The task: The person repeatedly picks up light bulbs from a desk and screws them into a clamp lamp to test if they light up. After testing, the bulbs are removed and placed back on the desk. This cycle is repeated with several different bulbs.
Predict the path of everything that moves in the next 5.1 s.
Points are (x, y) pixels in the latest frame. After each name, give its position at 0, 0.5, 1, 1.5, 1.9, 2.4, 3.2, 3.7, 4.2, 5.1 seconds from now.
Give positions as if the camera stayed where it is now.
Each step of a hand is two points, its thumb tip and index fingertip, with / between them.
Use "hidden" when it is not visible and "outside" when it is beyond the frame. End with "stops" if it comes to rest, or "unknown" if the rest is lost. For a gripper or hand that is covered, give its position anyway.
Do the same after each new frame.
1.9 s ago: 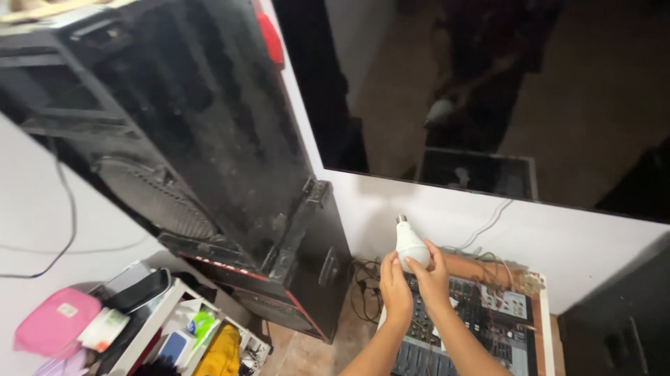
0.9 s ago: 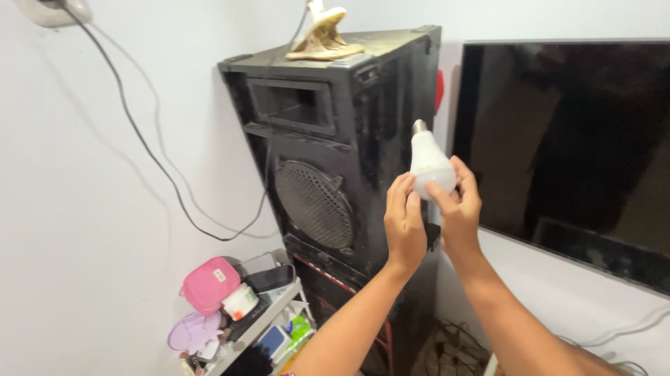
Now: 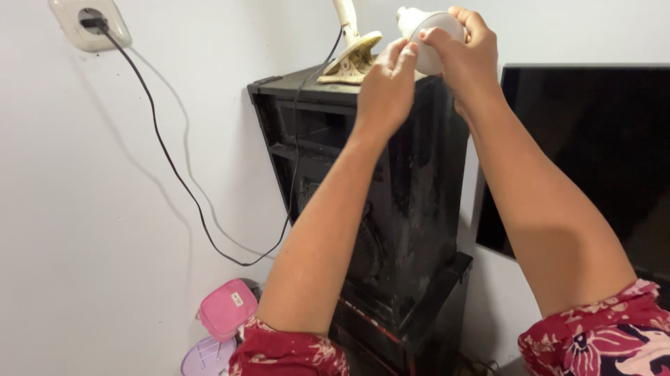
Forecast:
large round white light bulb: (431, 37) (407, 41) (414, 44) (415, 43) (400, 39) stops
left hand: (410, 46)/(405, 39) (380, 31)/(379, 48) (388, 38)/(376, 44) (378, 25)/(376, 35) (359, 12)/(352, 20) (369, 7)/(347, 4) (365, 12)/outside stops
right hand: (426, 35)/(449, 8) (402, 27)/(415, 21) (411, 13)/(417, 21) (417, 7)/(422, 13) outside outside outside outside outside outside

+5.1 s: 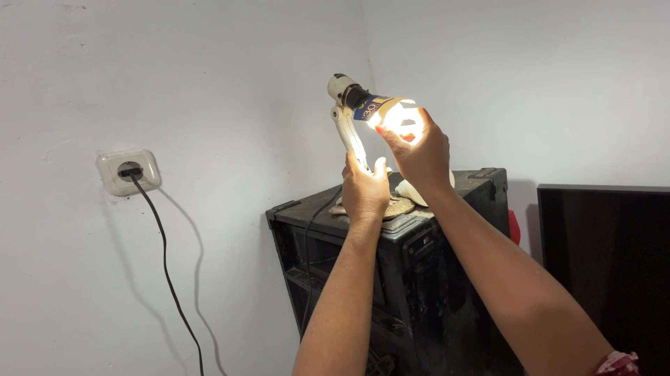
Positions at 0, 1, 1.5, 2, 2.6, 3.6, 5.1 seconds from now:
right hand: (376, 129)/(399, 119) (376, 133)/(398, 108) (378, 136)/(394, 106) (384, 126)/(393, 113) (386, 129)/(397, 111) (388, 126)/(399, 107) (386, 129)/(408, 105)

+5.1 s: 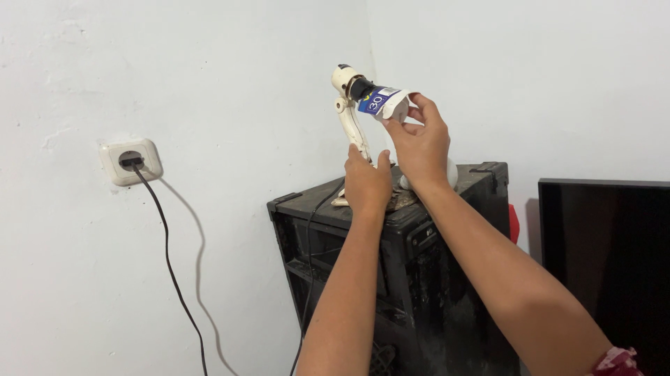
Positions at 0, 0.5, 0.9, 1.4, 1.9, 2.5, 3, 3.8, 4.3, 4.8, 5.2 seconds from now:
small cylindrical white light bulb: (394, 108) (394, 107) (394, 107) (394, 109) (392, 111) (391, 115) (401, 120) (419, 131) (423, 133) (449, 147) (513, 185)
left hand: (388, 153)/(351, 145) (388, 153)/(352, 146) (387, 153)/(351, 146) (387, 153)/(350, 146) (387, 153)/(350, 145) (387, 153)/(350, 146) (387, 155)/(352, 147) (389, 156)/(357, 150) (392, 159)/(354, 151) (409, 166)/(370, 152) (455, 193)/(421, 166)
right hand: (389, 120)/(411, 95) (390, 114)/(400, 95) (388, 120)/(407, 100) (393, 117)/(400, 99) (384, 123)/(399, 101) (385, 130)/(403, 103) (397, 136)/(411, 112) (421, 146)/(435, 123) (426, 148)/(440, 124) (454, 165)/(466, 142) (527, 208)/(535, 184)

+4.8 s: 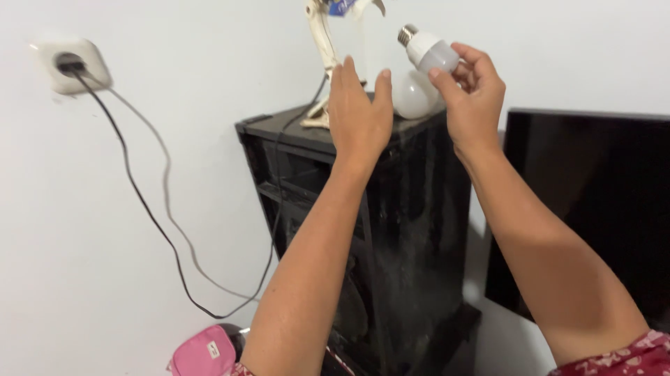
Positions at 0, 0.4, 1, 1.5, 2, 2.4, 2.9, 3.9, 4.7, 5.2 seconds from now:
small cylindrical white light bulb: (430, 52) (492, 94) (574, 227) outside outside outside outside outside hidden hidden
left hand: (386, 73)/(345, 58) (432, 100)/(399, 70) (506, 222)/(490, 188) (574, 366)/(573, 343) outside outside outside outside outside (433, 345)/(432, 320)
right hand: (433, 72)/(449, 47) (502, 117)/(513, 93) (579, 249)/(597, 228) outside outside outside outside outside outside (492, 342)/(494, 326)

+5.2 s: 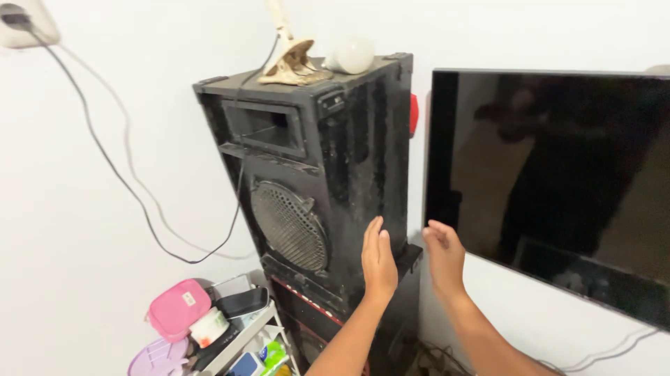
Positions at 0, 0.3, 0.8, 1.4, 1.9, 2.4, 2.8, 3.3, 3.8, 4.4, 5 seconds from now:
large round white light bulb: (351, 55) (351, 55) (351, 55) (349, 61) (347, 63) (348, 52) (344, 25) (331, 9) outside (321, 1) (319, 3)
left hand: (381, 233)/(380, 218) (328, 205)/(328, 188) (282, 131)/(272, 111) (283, 66)/(260, 52) (286, 51)/(260, 36) (287, 49)/(271, 44) (289, 53)/(271, 44) (289, 53)/(270, 46) (293, 58)/(272, 48) stops
right hand: (426, 231)/(428, 223) (385, 191)/(387, 181) (329, 123)/(337, 110) (317, 70)/(337, 41) (325, 74)/(338, 31) (323, 64)/(345, 23) (309, 39)/outside (291, 22)/outside (286, 7)/outside (291, 12)/outside (287, 4)/outside

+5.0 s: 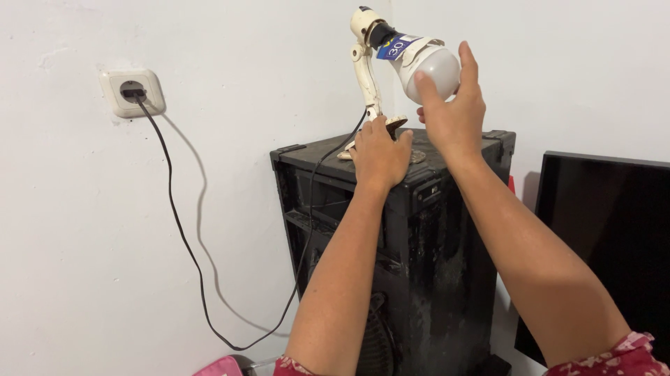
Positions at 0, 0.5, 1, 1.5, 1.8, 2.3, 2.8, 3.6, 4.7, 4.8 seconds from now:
right hand: (420, 77)/(465, 43) (422, 79)/(472, 40) (423, 89)/(471, 47) (434, 64)/(469, 35) (417, 94)/(466, 44) (428, 70)/(468, 45) (418, 78)/(463, 48) (418, 80)/(457, 55) (416, 95)/(468, 52) (418, 89)/(467, 50)

